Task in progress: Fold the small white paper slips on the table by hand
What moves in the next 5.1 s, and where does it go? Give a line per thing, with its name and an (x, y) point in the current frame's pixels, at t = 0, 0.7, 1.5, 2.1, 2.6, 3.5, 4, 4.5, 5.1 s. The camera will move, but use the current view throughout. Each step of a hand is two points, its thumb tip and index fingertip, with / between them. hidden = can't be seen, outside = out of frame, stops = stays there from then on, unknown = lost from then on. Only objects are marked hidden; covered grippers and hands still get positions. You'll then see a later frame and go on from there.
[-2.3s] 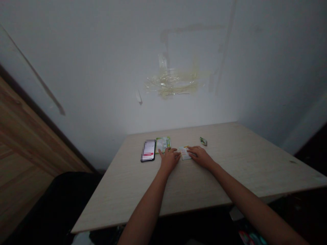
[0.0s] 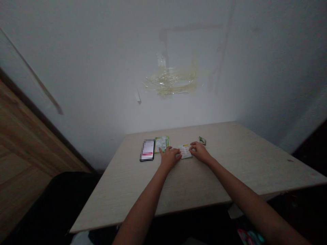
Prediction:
right hand: (190, 150)/(189, 150) (192, 152)/(189, 151) (193, 157)/(190, 151) (191, 150)/(188, 150) (191, 151)/(187, 145) (192, 151)/(191, 152) (191, 150)/(190, 150) stops

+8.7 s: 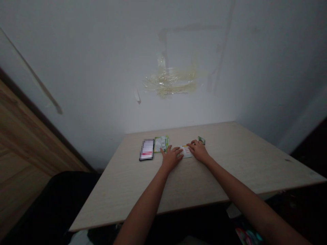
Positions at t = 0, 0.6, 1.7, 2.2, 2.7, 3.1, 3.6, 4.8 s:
right hand: (189, 147)/(187, 145) (189, 149)/(188, 147) (192, 157)/(190, 151) (192, 153)/(191, 154) (191, 150)/(189, 150) (190, 147)/(188, 147) (190, 148)/(187, 145) (190, 151)/(189, 148)

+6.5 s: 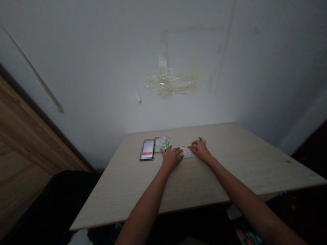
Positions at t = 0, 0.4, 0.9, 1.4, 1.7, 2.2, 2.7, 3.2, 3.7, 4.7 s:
right hand: (190, 149)/(188, 147) (191, 148)/(187, 145) (191, 149)/(187, 145) (190, 149)/(187, 145) (190, 149)/(187, 146) (191, 154)/(189, 148) (193, 156)/(189, 151) (191, 158)/(187, 152) (190, 157)/(187, 154) (192, 151)/(188, 141)

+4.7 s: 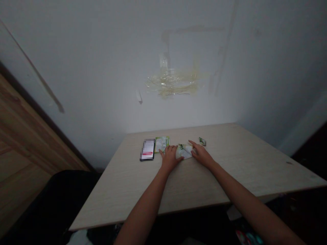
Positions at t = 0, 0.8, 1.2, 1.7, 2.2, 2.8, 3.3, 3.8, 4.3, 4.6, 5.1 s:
left hand: (183, 157)/(178, 147) (183, 160)/(179, 154) (184, 161)/(182, 154) (180, 154)/(180, 155) (182, 154)/(181, 149) (182, 153)/(182, 153) (183, 154)/(184, 155) (187, 159)/(188, 157) (183, 157)/(184, 155) stops
right hand: (192, 152)/(189, 142) (191, 159)/(188, 152) (190, 159)/(188, 154) (190, 155)/(190, 154) (189, 151)/(189, 146) (189, 152)/(187, 150) (189, 153)/(187, 152) (190, 152)/(188, 150) (189, 154)/(186, 151) stops

